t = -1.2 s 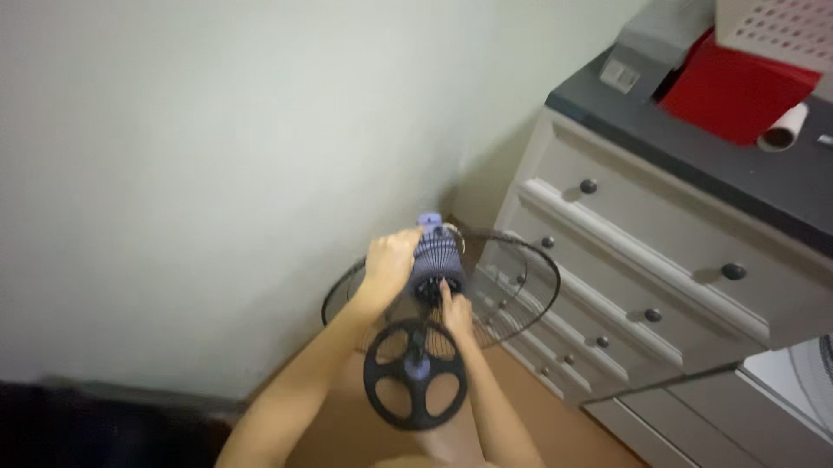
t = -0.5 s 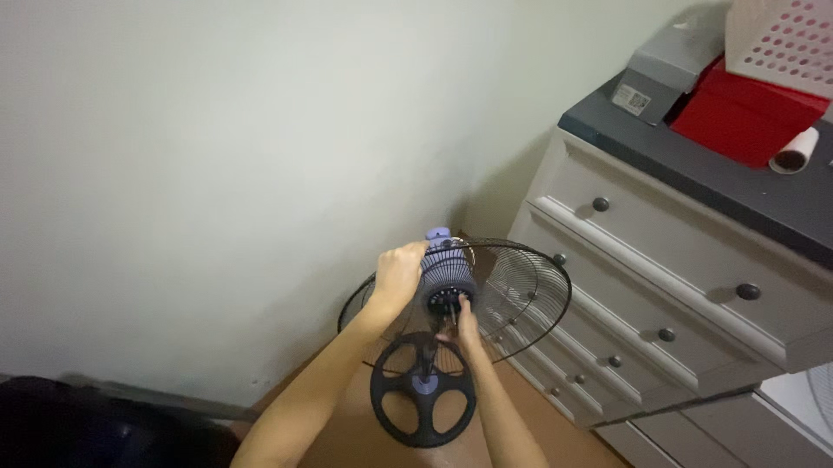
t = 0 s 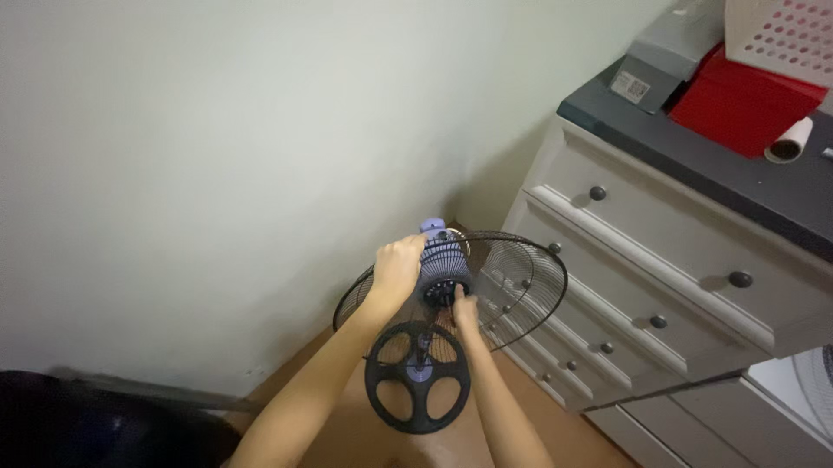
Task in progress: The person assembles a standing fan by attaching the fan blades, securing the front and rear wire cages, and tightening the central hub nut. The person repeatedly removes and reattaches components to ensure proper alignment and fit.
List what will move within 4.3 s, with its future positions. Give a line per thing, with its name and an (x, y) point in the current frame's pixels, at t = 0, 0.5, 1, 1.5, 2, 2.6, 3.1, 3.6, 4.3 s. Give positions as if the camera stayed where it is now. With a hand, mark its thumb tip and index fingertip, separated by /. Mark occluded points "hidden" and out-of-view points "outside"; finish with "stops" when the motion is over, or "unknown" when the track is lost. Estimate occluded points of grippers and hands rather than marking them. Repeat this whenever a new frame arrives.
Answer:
black plastic locking nut: (444, 292) (446, 295) (447, 297) (435, 303) (435, 304) (441, 310) stops
left hand: (414, 251)/(424, 236) (427, 249)/(435, 234) (429, 247)/(436, 236) (419, 323)/(419, 324) (424, 309)/(419, 320) (431, 308)/(427, 318) (428, 307)/(424, 319) (423, 314)/(430, 330) (433, 310)/(435, 325)
right hand: (460, 278)/(465, 295) (463, 288)/(460, 297) (465, 287)/(464, 297) (450, 299)/(440, 316) (444, 302)/(439, 322) (451, 306)/(448, 335) stops

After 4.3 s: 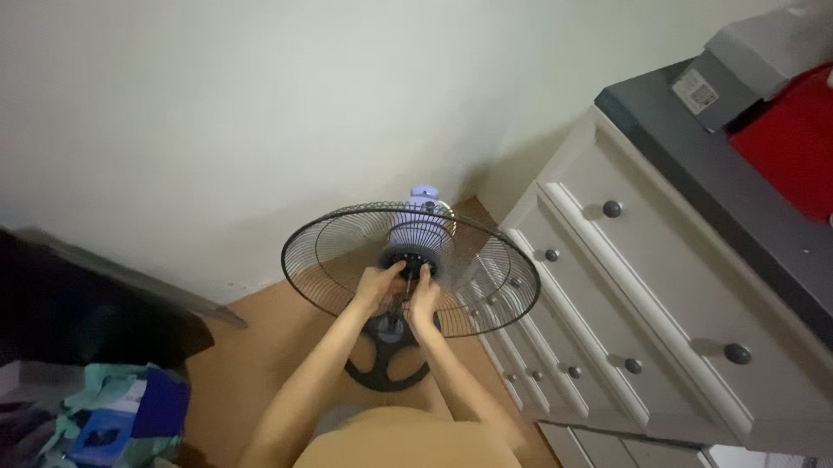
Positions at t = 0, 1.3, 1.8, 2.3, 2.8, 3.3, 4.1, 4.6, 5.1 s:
black plastic locking nut: (411, 266) (424, 298) stops
left hand: (402, 264)/(403, 279) (354, 280)/(364, 278) (317, 294)/(340, 284) (305, 311)/(333, 301) (286, 371)/(318, 351) outside/(307, 467) outside outside/(270, 462) outside
right hand: (427, 266)/(416, 290) (431, 290)/(418, 290) (462, 311)/(441, 300) (463, 349)/(442, 330) (464, 417)/(442, 389) outside outside outside outside

